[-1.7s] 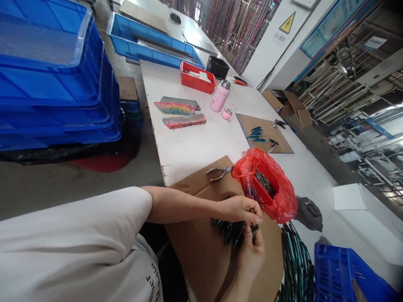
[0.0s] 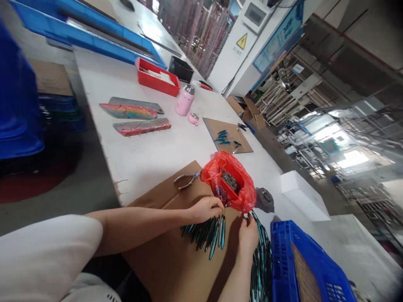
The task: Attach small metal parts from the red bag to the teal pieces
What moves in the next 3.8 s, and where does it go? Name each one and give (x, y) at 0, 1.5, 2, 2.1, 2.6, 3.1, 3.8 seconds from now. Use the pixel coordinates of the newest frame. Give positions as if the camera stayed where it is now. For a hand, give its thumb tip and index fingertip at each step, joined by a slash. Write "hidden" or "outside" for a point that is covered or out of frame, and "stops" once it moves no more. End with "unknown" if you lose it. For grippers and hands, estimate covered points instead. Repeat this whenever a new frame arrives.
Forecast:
teal piece: (247, 218) hidden (234, 230) (233, 230) (228, 230) (220, 227) (220, 229)

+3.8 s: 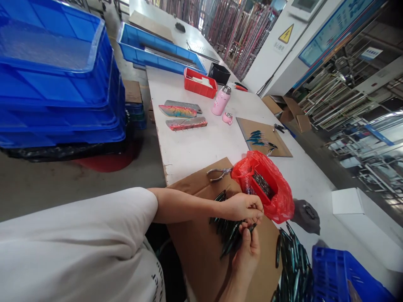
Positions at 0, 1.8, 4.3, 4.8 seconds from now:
left hand: (264, 216)/(259, 213) (259, 203)/(259, 198) unknown
right hand: (247, 230)/(249, 222) (246, 231)/(250, 224) (271, 243)/(271, 236) (266, 241)/(269, 234)

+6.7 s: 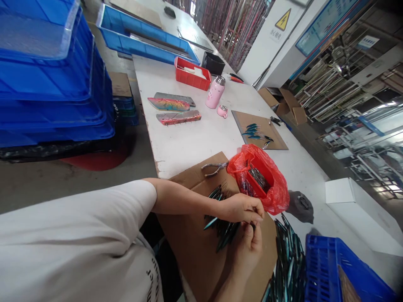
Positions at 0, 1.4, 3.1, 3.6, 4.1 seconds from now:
teal piece: hidden hidden (253, 233) (270, 242) (259, 242)
right hand: (250, 227)/(251, 220) (249, 227)/(249, 218) (250, 232)/(252, 223) (267, 239)/(273, 234) (262, 237)/(266, 235)

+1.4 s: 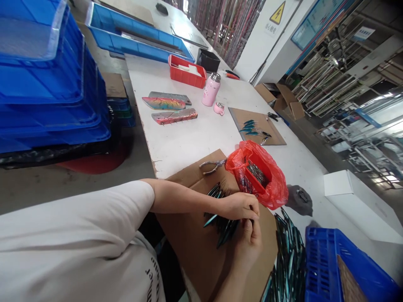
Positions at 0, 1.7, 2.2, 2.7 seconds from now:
teal piece: hidden (253, 229) (270, 237) (260, 237)
right hand: (248, 222)/(249, 214) (250, 228)/(252, 219) (267, 233)/(273, 228) (263, 232)/(266, 229)

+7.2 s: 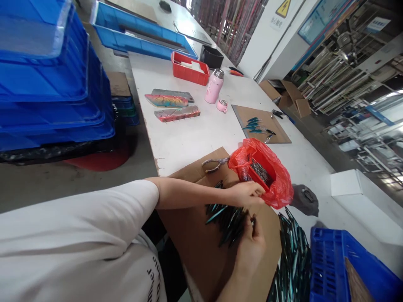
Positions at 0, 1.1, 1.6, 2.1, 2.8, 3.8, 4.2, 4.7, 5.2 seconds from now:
teal piece: hidden hidden hidden (274, 237) (257, 222) (273, 226) (257, 220) (261, 224) (260, 224)
left hand: (262, 202)/(263, 196) (269, 165)/(268, 164) unknown

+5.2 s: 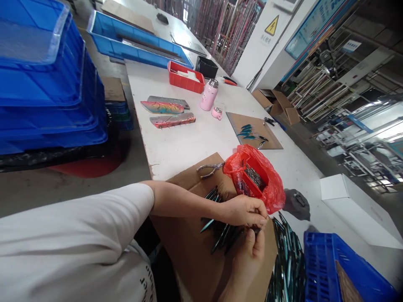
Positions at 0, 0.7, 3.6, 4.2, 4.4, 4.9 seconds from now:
left hand: (266, 224)/(264, 222) (260, 221)/(258, 220) (263, 172)/(263, 171) (276, 218)/(273, 214) stops

